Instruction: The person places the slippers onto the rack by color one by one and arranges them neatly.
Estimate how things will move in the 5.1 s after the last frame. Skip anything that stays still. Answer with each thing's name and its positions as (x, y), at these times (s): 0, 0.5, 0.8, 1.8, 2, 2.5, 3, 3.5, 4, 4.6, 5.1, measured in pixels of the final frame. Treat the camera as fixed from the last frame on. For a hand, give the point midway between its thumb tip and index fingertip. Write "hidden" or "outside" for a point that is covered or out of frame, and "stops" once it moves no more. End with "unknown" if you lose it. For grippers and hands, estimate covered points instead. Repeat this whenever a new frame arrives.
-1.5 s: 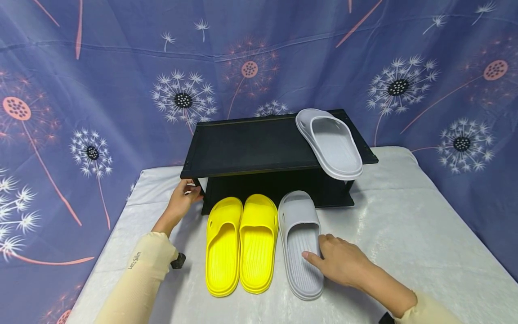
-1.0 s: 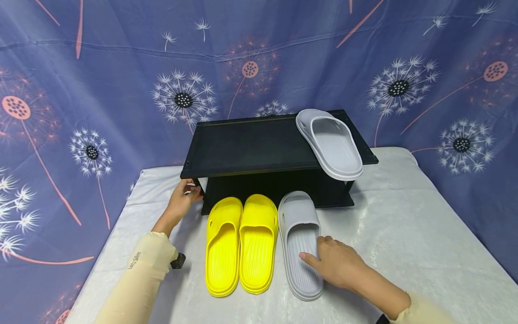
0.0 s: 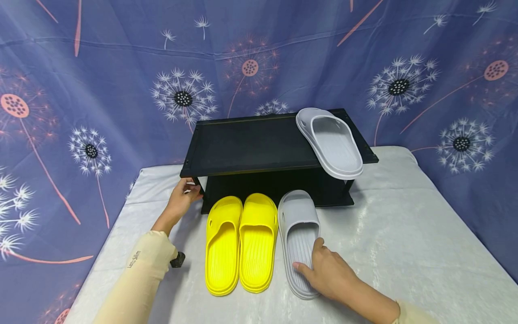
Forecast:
gray slipper: (301, 242) (301, 242) (301, 242) (301, 242) (301, 242) (301, 241) (301, 241) (301, 240) (303, 238) (304, 233) (306, 227)
right hand: (313, 258) (312, 262) (311, 264) (309, 267) (308, 267) (309, 265) (310, 263) (315, 262) (320, 259) (325, 252) (328, 247)

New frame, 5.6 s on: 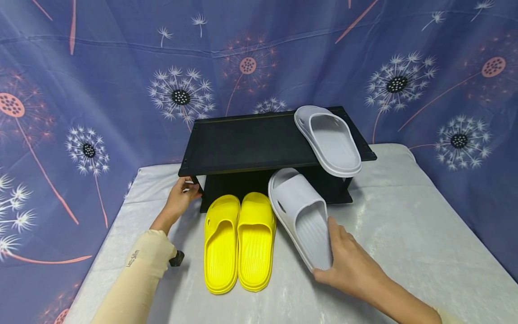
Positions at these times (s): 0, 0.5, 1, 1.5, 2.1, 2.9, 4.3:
gray slipper: (304, 222) (306, 222) (306, 226) (297, 229) (298, 205) (295, 177) (277, 149)
right hand: (329, 244) (333, 244) (333, 250) (327, 253) (324, 231) (315, 197) (293, 168)

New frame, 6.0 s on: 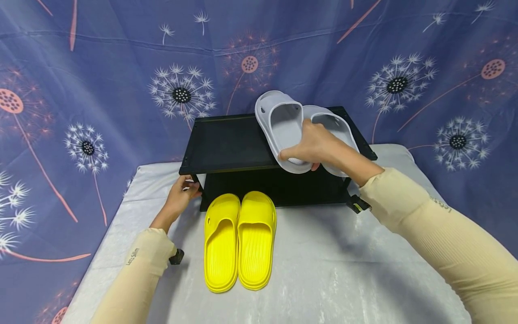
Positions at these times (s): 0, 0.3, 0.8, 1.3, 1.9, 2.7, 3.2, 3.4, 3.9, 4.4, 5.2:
right hand: (295, 143) (297, 142) (295, 143) (293, 150) (293, 152) (290, 152) (291, 153) (291, 154) (295, 151) (309, 131) (347, 119)

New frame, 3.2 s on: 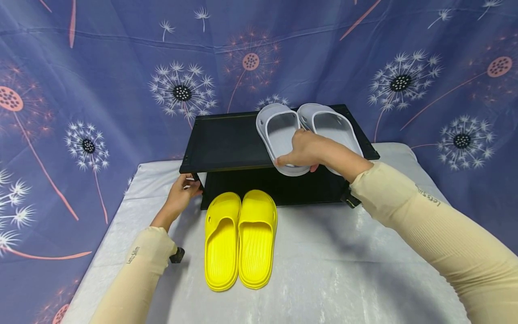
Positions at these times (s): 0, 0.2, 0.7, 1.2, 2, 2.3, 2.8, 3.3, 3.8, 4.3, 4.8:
right hand: (292, 152) (292, 153) (297, 150) (310, 130) (349, 118) (362, 118) (381, 126) (386, 132) (391, 143) (389, 154) (383, 162)

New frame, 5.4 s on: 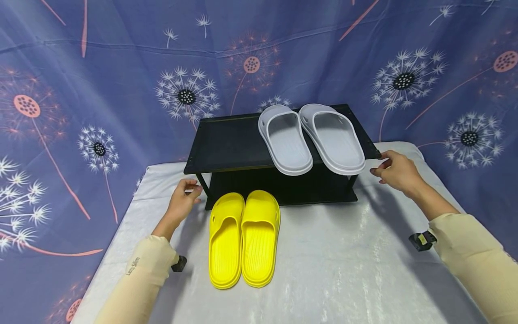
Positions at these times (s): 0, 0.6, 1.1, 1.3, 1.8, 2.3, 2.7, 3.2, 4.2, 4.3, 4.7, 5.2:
left hand: (201, 185) (202, 187) (204, 186) (205, 187) (205, 189) (205, 189) (208, 189) (209, 189) (211, 195) (211, 197) (214, 204) (215, 217)
right hand: (382, 165) (378, 167) (376, 167) (375, 168) (369, 168) (366, 168) stops

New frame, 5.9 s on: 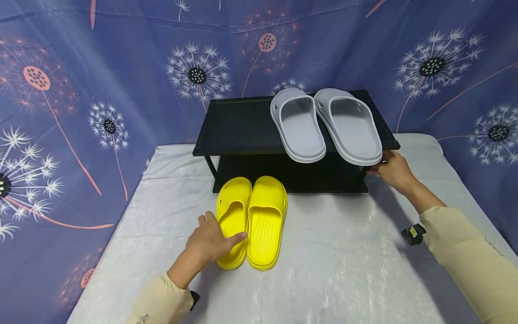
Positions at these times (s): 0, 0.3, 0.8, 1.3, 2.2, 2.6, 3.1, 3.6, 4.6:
yellow slipper: (233, 223) (233, 223) (233, 223) (234, 223) (232, 222) (231, 221) (228, 219) (227, 213) (228, 197)
left hand: (231, 229) (233, 238) (237, 247) (237, 249) (234, 248) (232, 247) (226, 245) (225, 241) (225, 224)

